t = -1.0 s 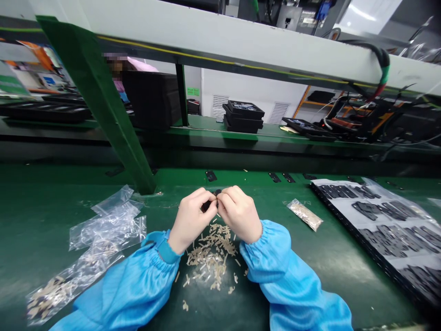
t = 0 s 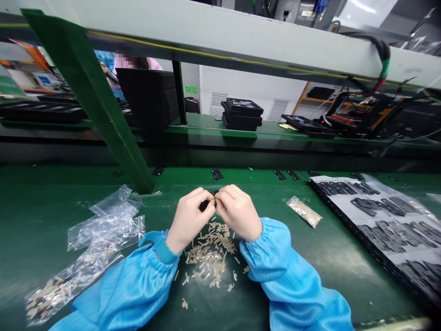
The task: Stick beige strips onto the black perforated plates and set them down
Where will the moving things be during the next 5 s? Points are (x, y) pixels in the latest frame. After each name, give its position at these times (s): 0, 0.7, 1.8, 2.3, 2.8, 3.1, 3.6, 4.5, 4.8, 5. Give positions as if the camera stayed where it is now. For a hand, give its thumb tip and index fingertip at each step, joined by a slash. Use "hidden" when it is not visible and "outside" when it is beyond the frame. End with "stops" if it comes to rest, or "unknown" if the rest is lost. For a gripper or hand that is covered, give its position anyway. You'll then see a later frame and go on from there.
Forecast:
black perforated plate: (208, 201) (208, 201) (212, 201) (209, 203) (209, 202) (211, 208) (210, 217) (221, 179) (219, 181) (216, 183)
left hand: (212, 201)/(213, 208) (212, 202)/(213, 210) (208, 201)/(210, 208) (210, 203)/(211, 210) (207, 201)/(206, 209) (207, 201)/(201, 209) (210, 206)/(204, 214) (216, 198)/(218, 203) (213, 196)/(215, 202) (211, 194)/(213, 200)
right hand: (217, 198)/(214, 204) (218, 199)/(215, 205) (230, 199)/(225, 203) (218, 201)/(218, 207) (230, 199)/(232, 206) (227, 205)/(225, 212) (224, 204)/(216, 211) (226, 190)/(241, 172) (221, 194)/(233, 172) (218, 197)/(229, 171)

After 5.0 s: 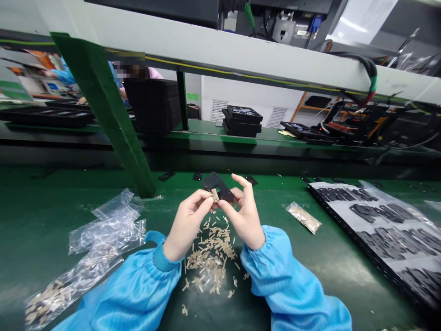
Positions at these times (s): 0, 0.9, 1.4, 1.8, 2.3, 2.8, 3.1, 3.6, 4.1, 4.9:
black perforated plate: (218, 188) (214, 191) (213, 191) (213, 193) (213, 194) (212, 195) (212, 195) (209, 201) (208, 203) (218, 201)
small sheet of beige strips: (215, 195) (215, 201) (214, 202) (213, 204) (211, 204) (206, 203) (205, 203) (196, 210) (198, 209) (208, 203)
left hand: (214, 198)/(216, 204) (208, 207)/(214, 211) (206, 206)/(212, 211) (205, 207)/(211, 211) (203, 208)/(208, 214) (200, 206)/(204, 213) (200, 206)/(203, 214) (192, 209)/(194, 216) (197, 207)/(196, 216) (208, 205)/(204, 213)
right hand: (220, 202)/(231, 176) (233, 197)/(233, 201) (231, 199)/(230, 204) (228, 198)/(231, 203) (228, 200)/(232, 204) (227, 203)/(233, 207) (226, 204)/(232, 209) (222, 214)/(230, 219) (222, 216)/(224, 223) (232, 210)/(231, 220)

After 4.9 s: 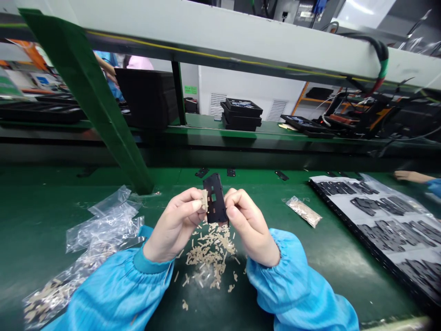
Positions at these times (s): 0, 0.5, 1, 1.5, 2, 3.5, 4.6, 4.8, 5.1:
black perforated plate: (215, 199) (217, 200) (206, 201) (213, 205) (217, 179) (241, 177) stops
black perforated plate: (231, 172) (231, 172) (231, 172) (231, 172) (231, 172) (217, 186) (211, 185) stops
small sheet of beige strips: (205, 200) (209, 200) (196, 205) (204, 204) (182, 175) (212, 195) (209, 194) (211, 197) (212, 198)
left hand: (204, 202)/(201, 210) (210, 203)/(207, 209) (194, 208)/(192, 216) (201, 207)/(200, 218) (187, 179)/(187, 182) (213, 198)/(212, 204) (205, 196)/(208, 203) (206, 199)/(210, 206) (207, 201)/(212, 206)
right hand: (230, 207)/(229, 217) (233, 208)/(228, 211) (222, 240)/(224, 231) (229, 220)/(230, 234) (223, 186)/(224, 190) (221, 191)/(222, 195) (225, 198)/(214, 198) (220, 198)/(213, 201) (215, 199)/(213, 203)

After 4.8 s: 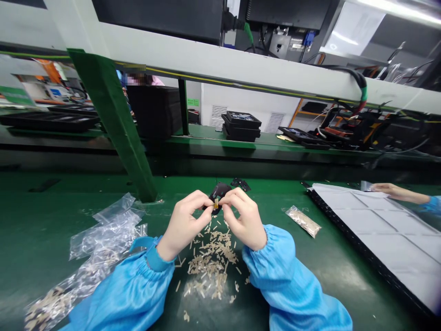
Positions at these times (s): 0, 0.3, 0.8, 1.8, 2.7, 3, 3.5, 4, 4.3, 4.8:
black perforated plate: (220, 195) (220, 195) (213, 193) (219, 210) (212, 191) (212, 192) (213, 194) (213, 195) (212, 196) (212, 202)
small sheet of beige strips: (216, 204) (216, 205) (208, 198) (215, 211) (215, 202) (215, 203) (214, 205) (211, 204) (209, 206) (205, 211)
left hand: (211, 206)/(214, 212) (211, 209)/(216, 213) (206, 200)/(206, 208) (212, 210)/(209, 220) (208, 207)/(213, 211) (208, 207)/(213, 211) (207, 209)/(212, 213) (205, 208)/(209, 214) (204, 209)/(209, 215) (202, 214)/(205, 219)
right hand: (224, 206)/(217, 208) (219, 206)/(217, 210) (224, 206)/(227, 217) (224, 212)/(216, 219) (230, 203)/(230, 209) (227, 204)/(228, 210) (226, 204)/(228, 208) (228, 207)/(230, 211) (228, 208)/(231, 212) (224, 216)/(235, 218)

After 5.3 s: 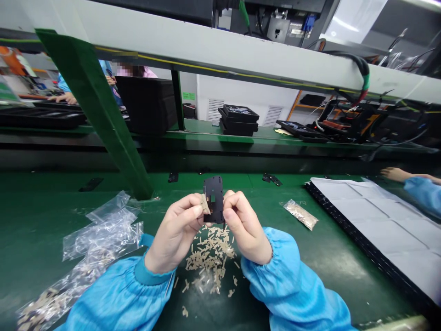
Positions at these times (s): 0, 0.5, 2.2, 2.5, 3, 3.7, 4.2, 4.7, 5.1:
black perforated plate: (214, 200) (215, 201) (258, 176) stops
black perforated plate: (267, 177) (267, 177) (270, 169) (215, 182) (208, 182) (210, 188) stops
small sheet of beige strips: (205, 205) (208, 205) (198, 190) (212, 195) (209, 194) (211, 200) stops
left hand: (205, 206)/(202, 216) (210, 206)/(206, 211) (196, 189)/(196, 195) (210, 195)/(212, 202) (207, 198)/(209, 204) (209, 202)/(212, 208) stops
right hand: (226, 210)/(227, 219) (226, 211)/(223, 212) (260, 166)/(261, 163) (217, 182)/(216, 189) (214, 199)/(212, 200) (215, 199)/(213, 204) stops

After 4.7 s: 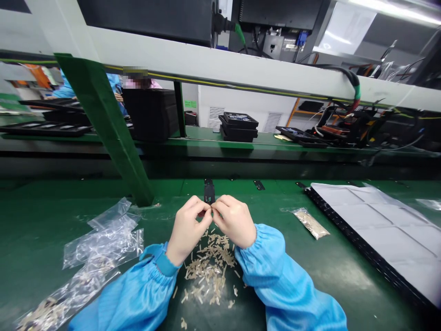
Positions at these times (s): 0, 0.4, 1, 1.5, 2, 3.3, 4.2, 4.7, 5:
small sheet of beige strips: (211, 207) (211, 207) (210, 207) (210, 205) (210, 208) (204, 203) (204, 200) (212, 211) (213, 212)
left hand: (208, 210)/(211, 217) (208, 210)/(211, 217) (208, 210)/(211, 217) (206, 207)/(208, 215) (207, 210)/(209, 217) (200, 205)/(201, 214) (201, 204)/(203, 211) (207, 213)/(212, 218) (207, 215)/(213, 218)
right hand: (214, 208)/(212, 213) (214, 209)/(211, 213) (214, 209)/(212, 215) (215, 207)/(213, 210) (213, 208)/(215, 217) (220, 210)/(216, 215) (222, 200)/(224, 203) (224, 202)/(224, 207) (222, 204)/(223, 210)

